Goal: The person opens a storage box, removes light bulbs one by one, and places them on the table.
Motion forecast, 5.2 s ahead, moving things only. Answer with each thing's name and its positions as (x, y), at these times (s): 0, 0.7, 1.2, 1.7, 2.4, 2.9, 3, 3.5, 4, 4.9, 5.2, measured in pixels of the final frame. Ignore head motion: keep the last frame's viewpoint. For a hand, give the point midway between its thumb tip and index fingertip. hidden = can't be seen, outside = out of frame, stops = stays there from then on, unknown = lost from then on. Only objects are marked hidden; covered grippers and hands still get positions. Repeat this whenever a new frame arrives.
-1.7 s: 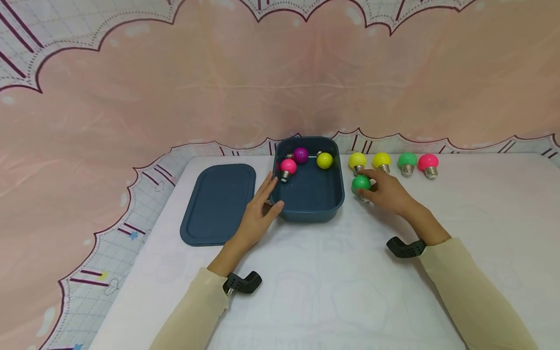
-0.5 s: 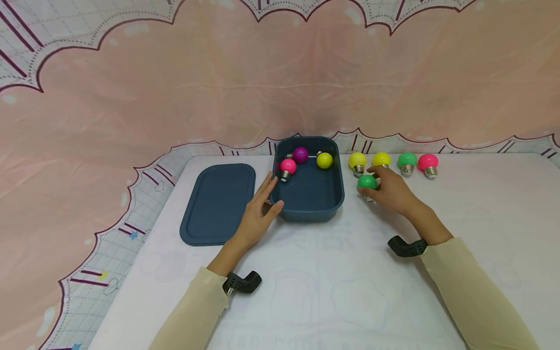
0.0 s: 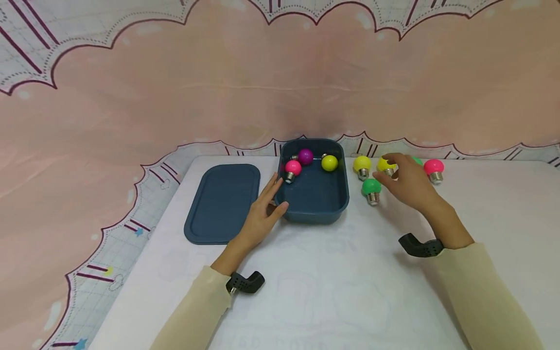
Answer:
yellow light bulb: (329, 162) (324, 164) (321, 166) (312, 180) (312, 176) (334, 160) (342, 158) (381, 161) (398, 179) (398, 188) (398, 189)
right hand: (369, 166) (305, 157) (310, 162) (304, 180) (302, 178) (325, 161) (334, 160) (371, 161) (388, 177) (386, 187) (387, 185)

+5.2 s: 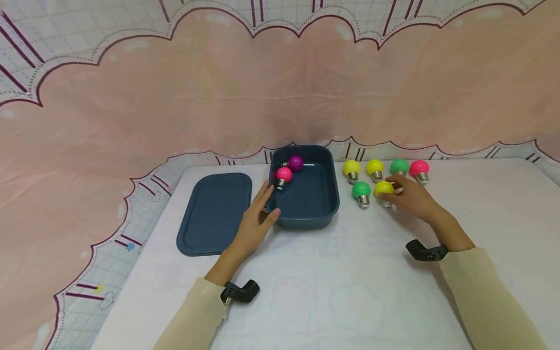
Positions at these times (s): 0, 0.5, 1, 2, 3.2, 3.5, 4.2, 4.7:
pink light bulb: (283, 176) (283, 176) (283, 176) (283, 176) (286, 183) (286, 184) (300, 173) (333, 167)
right hand: (375, 187) (378, 185) (379, 178) (288, 173) (273, 183) (277, 182) (290, 171) (324, 166)

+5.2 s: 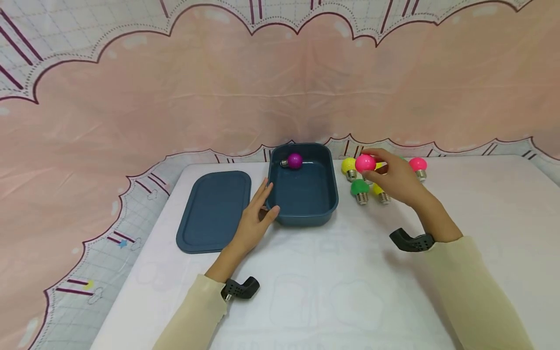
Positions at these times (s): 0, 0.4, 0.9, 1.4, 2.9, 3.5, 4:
pink light bulb: (366, 164) (392, 167) (405, 178) (405, 189) stops
right hand: (356, 163) (381, 165) (395, 175) (394, 184) stops

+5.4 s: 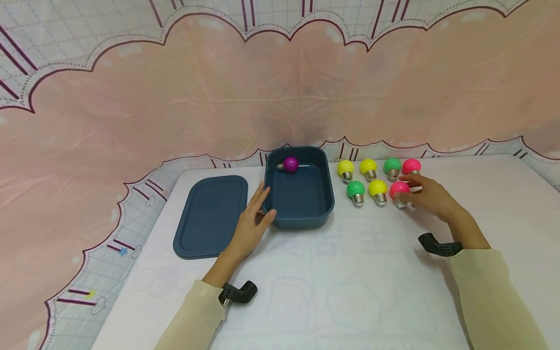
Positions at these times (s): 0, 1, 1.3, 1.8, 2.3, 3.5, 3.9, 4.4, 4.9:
purple light bulb: (290, 164) (290, 164) (290, 164) (290, 164) (290, 164) (287, 166) (287, 172) (285, 181) (286, 183)

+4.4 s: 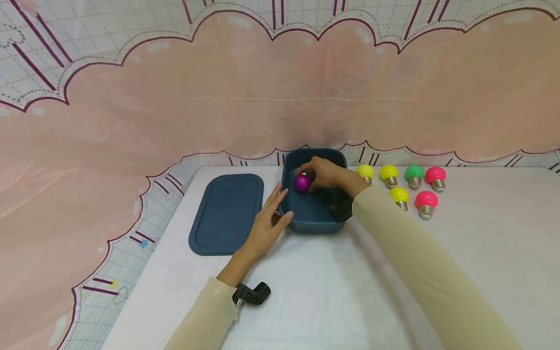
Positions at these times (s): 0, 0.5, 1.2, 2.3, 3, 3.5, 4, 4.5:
purple light bulb: (303, 183) (304, 184) (315, 174) (388, 166) (454, 183) (460, 197) (457, 200) (455, 201)
right hand: (296, 183) (296, 186) (299, 179) (374, 168) (439, 182) (444, 197) stops

